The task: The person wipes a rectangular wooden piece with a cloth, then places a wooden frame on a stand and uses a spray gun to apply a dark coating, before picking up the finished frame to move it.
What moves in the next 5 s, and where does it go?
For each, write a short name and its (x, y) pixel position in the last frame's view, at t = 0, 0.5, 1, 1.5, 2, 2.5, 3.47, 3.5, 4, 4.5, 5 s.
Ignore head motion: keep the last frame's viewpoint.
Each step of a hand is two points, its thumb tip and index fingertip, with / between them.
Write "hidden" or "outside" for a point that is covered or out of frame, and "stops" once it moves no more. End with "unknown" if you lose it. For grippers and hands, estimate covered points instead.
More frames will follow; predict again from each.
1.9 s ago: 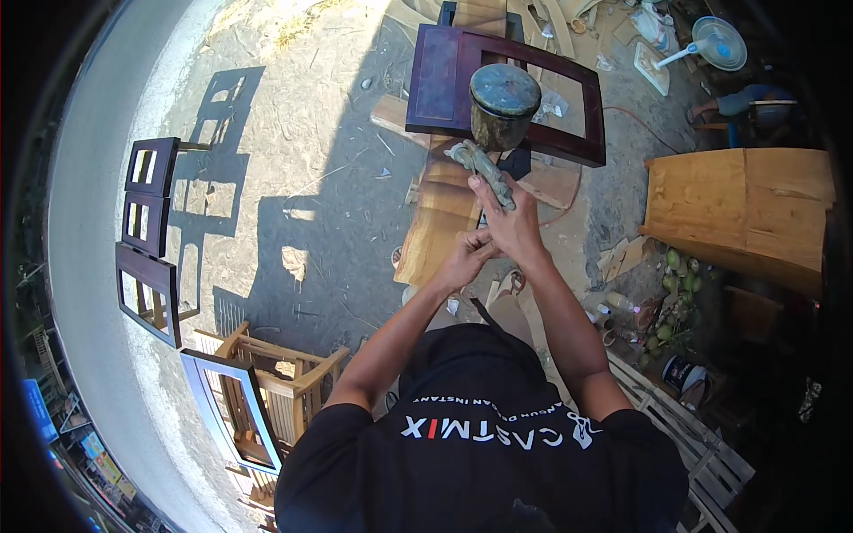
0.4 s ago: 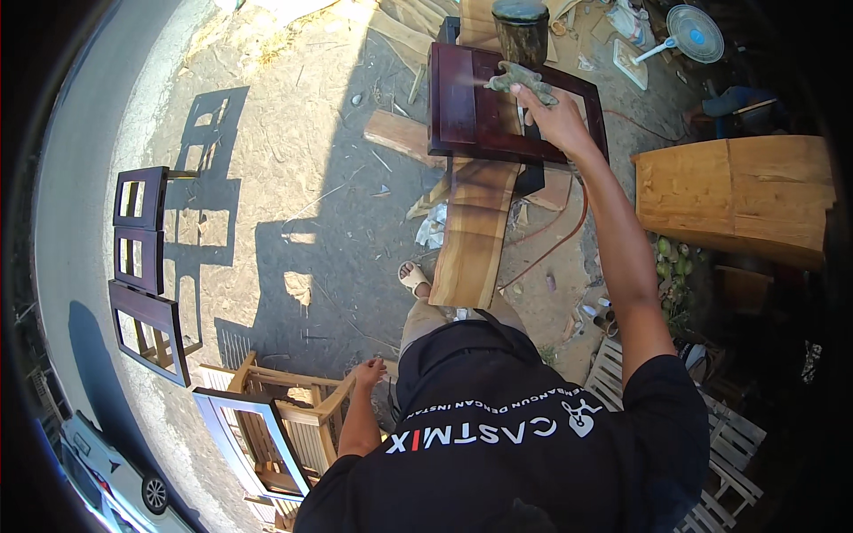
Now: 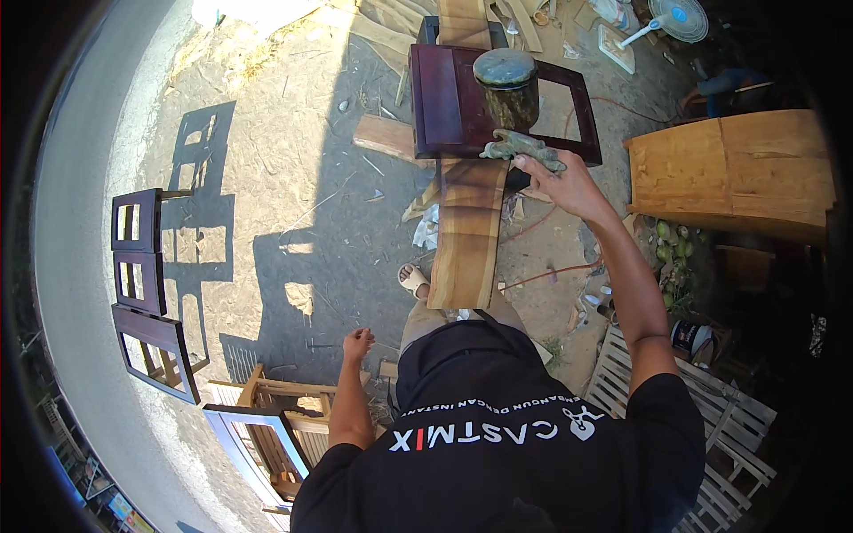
paint spray gun with metal cup: (513, 123) (519, 30) (542, 126) (517, 51) (509, 29) (612, 68) (519, 57) (518, 57) (611, 92) (640, 117) (649, 174)
red air hose: (553, 272) (548, 226) (569, 270) (559, 235) (550, 231) (589, 226) (548, 213) (546, 217) (561, 249) (580, 256) (567, 316)
left hand: (368, 328)/(369, 329) (374, 341)/(376, 342) (367, 331)/(367, 333) (363, 320)/(364, 323) (380, 355)/(381, 358) (387, 356)/(389, 360) (329, 303)/(329, 307) (329, 302)/(330, 307) (320, 296)/(320, 300) (321, 289)/(321, 294) (324, 273)/(323, 278)
right hand: (517, 158)/(525, 169) (504, 49)/(523, 67) (543, 159)/(548, 172) (506, 76)/(515, 90) (495, 47)/(506, 63) (596, 76)/(599, 98) (507, 79)/(512, 98) (508, 80)/(514, 99) (590, 93)/(594, 113) (620, 120)/(622, 143) (629, 180)/(626, 197)

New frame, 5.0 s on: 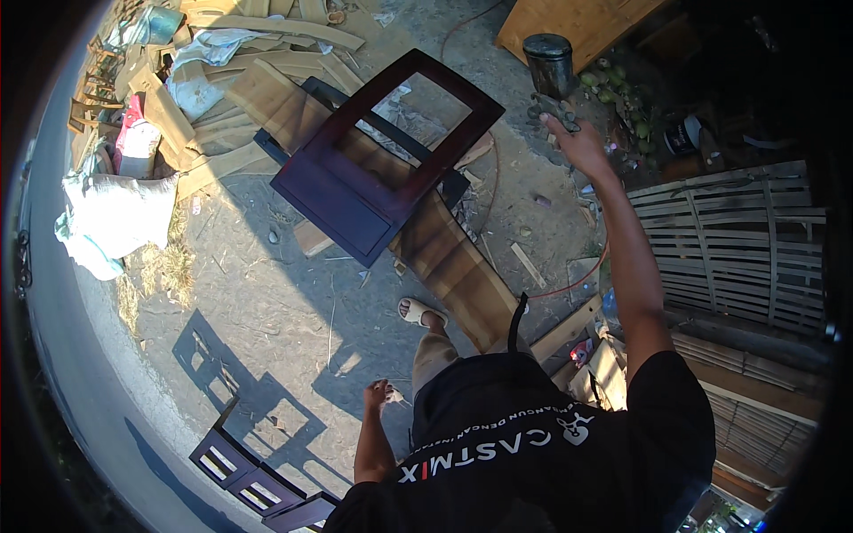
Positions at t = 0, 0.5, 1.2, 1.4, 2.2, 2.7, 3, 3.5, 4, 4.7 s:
paint spray gun with metal cup: (552, 91) (462, 34) (530, 78) (483, 45) (334, 109) (403, 173) (394, 197) (378, 118) (438, 171) (438, 168)
red air hose: (586, 276) (533, 224) (576, 275) (547, 231) (496, 234) (532, 294) (532, 313) (513, 271) (547, 316) hidden
left hand: (386, 378)/(388, 380) (395, 392)/(396, 393) (381, 374)/(382, 375) (383, 378)/(384, 379) (393, 378)/(395, 379) (398, 386)/(401, 388) (388, 377)/(390, 378) (388, 392)/(391, 392) (386, 388)/(388, 389) (307, 377)/(309, 379)
right hand: (541, 116)/(551, 127) (447, 55)/(467, 65) (518, 105)/(536, 114) (470, 67)/(488, 76) (344, 144)/(372, 146) (424, 215)/(435, 209) (421, 236)/(426, 227) (385, 156)/(406, 156) (458, 210)/(465, 208) (434, 211)/(453, 215)

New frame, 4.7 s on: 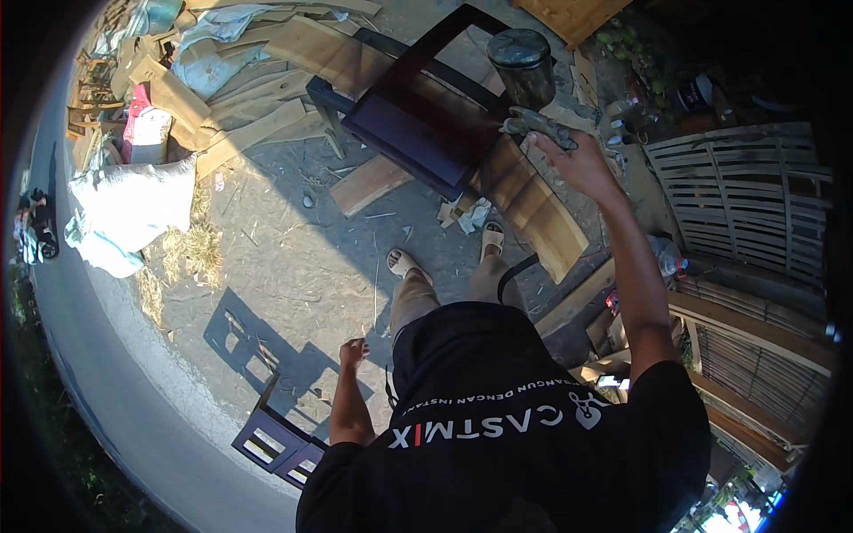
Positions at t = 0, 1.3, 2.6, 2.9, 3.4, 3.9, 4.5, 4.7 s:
paint spray gun with metal cup: (529, 100) (590, 77) (552, 83) (529, 147) (440, 60) (464, 40) (417, 60) (463, 23)
red air hose: hidden (559, 158) (473, 238) (471, 244) (428, 205) hidden hidden hidden
left hand: (363, 336)/(364, 338) (360, 305)/(359, 307) (175, 109)/(219, 120) (286, 134)/(296, 138) (286, 186)/(292, 189) (268, 246)/(271, 249) (299, 242)/(303, 246) (302, 246)/(306, 250)
right hand: (531, 136)/(540, 143) (580, 99)/(587, 109) (524, 99)/(541, 114) (494, 169)/(506, 181) (417, 90)/(436, 111) (438, 65)/(457, 87) (411, 86)/(429, 98) (446, 48)/(458, 55)

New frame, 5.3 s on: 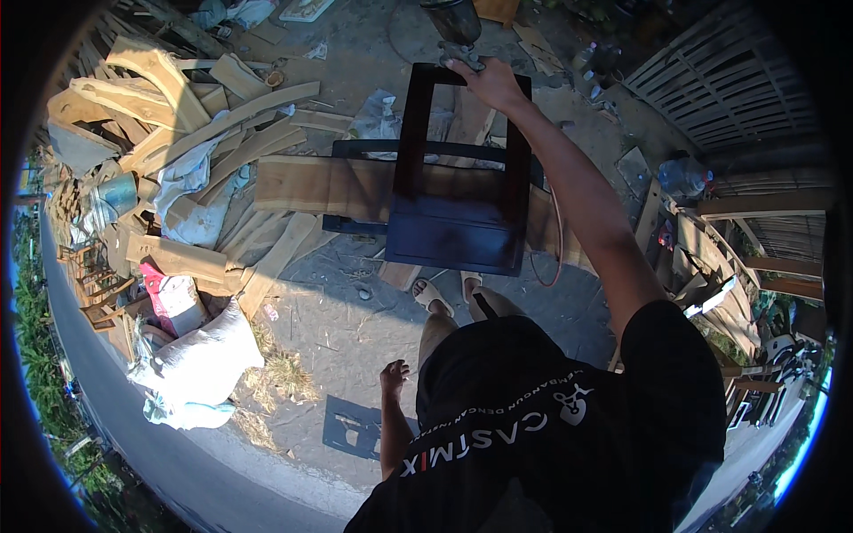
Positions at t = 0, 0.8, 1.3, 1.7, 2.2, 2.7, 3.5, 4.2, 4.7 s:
paint spray gun with metal cup: (458, 37) (579, 135) (587, 244) (487, 171) (573, 195) (453, 199) (572, 260) (437, 278) (564, 290)
red air hose: (557, 247) (573, 291) (571, 343) (582, 309) (651, 295) (640, 326) (621, 372) (597, 373) (579, 373)
left hand: (401, 359)/(403, 360) (369, 333)/(371, 333) (366, 328)/(369, 329) (391, 328)/(393, 327) (493, 391)/(493, 393) (495, 365)/(495, 363) (445, 391)/(446, 389) (472, 406)/(474, 406) (447, 390)/(449, 387)
right hand: (451, 65)/(473, 70) (570, 166)/(582, 164) (574, 283)/(577, 281) (494, 215)/(507, 214) (591, 229)/(586, 224) (479, 236)/(490, 218) (579, 301)/(581, 284) (456, 316)/(474, 285) (563, 331)/(572, 311)

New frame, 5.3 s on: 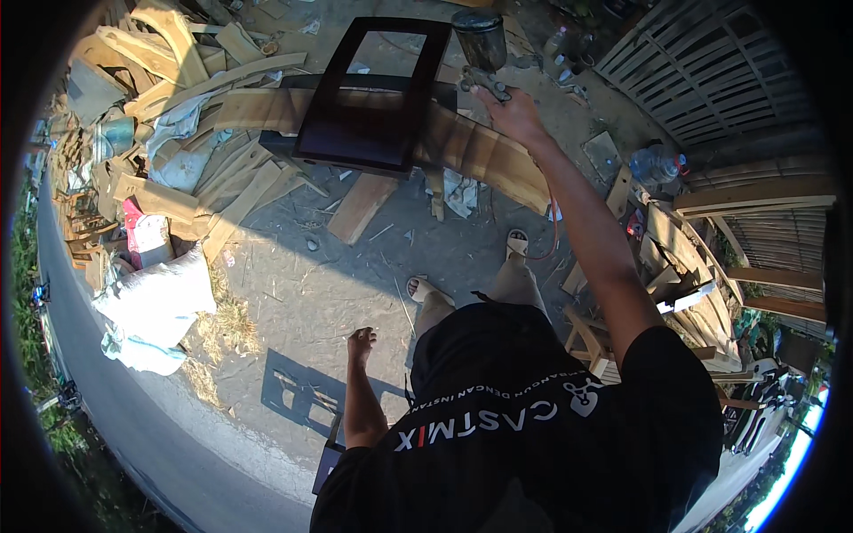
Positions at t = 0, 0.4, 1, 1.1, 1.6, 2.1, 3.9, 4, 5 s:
paint spray gun with metal cup: (482, 64) (533, 30) outside outside outside outside (398, 33) (402, 30) (340, 84)
red air hose: (554, 227) (571, 167) (586, 93) (588, 81) (560, 54) outside outside outside (368, 2)
left hand: (370, 327)/(373, 328) (445, 311)/(448, 315) (596, 125)/(589, 122) (590, 113)/(585, 114) (523, 132)/(519, 141) (501, 63)/(503, 72) outside outside outside
right hand: (474, 91)/(488, 97) (530, 58)/(529, 64) (572, 22)/(565, 39) (567, 4)/(561, 20) outside outside (388, 16)/(382, 34) (390, 13)/(385, 30) (358, 60)/(343, 82)

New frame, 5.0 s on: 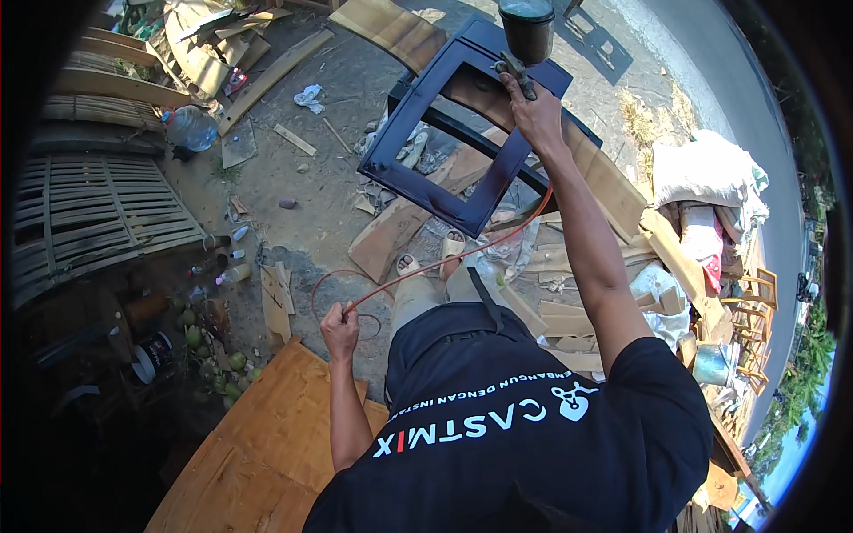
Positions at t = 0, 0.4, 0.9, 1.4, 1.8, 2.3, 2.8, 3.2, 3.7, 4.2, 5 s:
paint spray gun with metal cup: (524, 53) (553, 72) (543, 34) (597, 57) (603, 49) (561, 14) (610, 123) (565, 201) (524, 185) (417, 114) (441, 170)
red air hose: (453, 257) (444, 256) (454, 243) (498, 247) (520, 239) (527, 214) (532, 285) (508, 338) (514, 325) (517, 263) (532, 272)
left hand: (350, 303)/(342, 317) (328, 293)/(320, 305) (343, 288)/(328, 298) (368, 291)/(350, 303) (370, 281)/(350, 293) (390, 300)/(375, 319) (393, 295)/(375, 308) (388, 335)/(371, 350) (401, 344)/(390, 362) (438, 346)/(433, 368) (449, 342)/(447, 361)
right hand: (501, 77)/(515, 98) (528, 84)/(537, 100) (520, 48)/(530, 74) (579, 69)/(581, 95) (589, 62)/(591, 87) (554, 27)/(547, 37) (605, 148)/(598, 152) (564, 242)/(561, 236) (541, 222)/(541, 218) (443, 143)/(451, 139) (482, 195)/(482, 178)

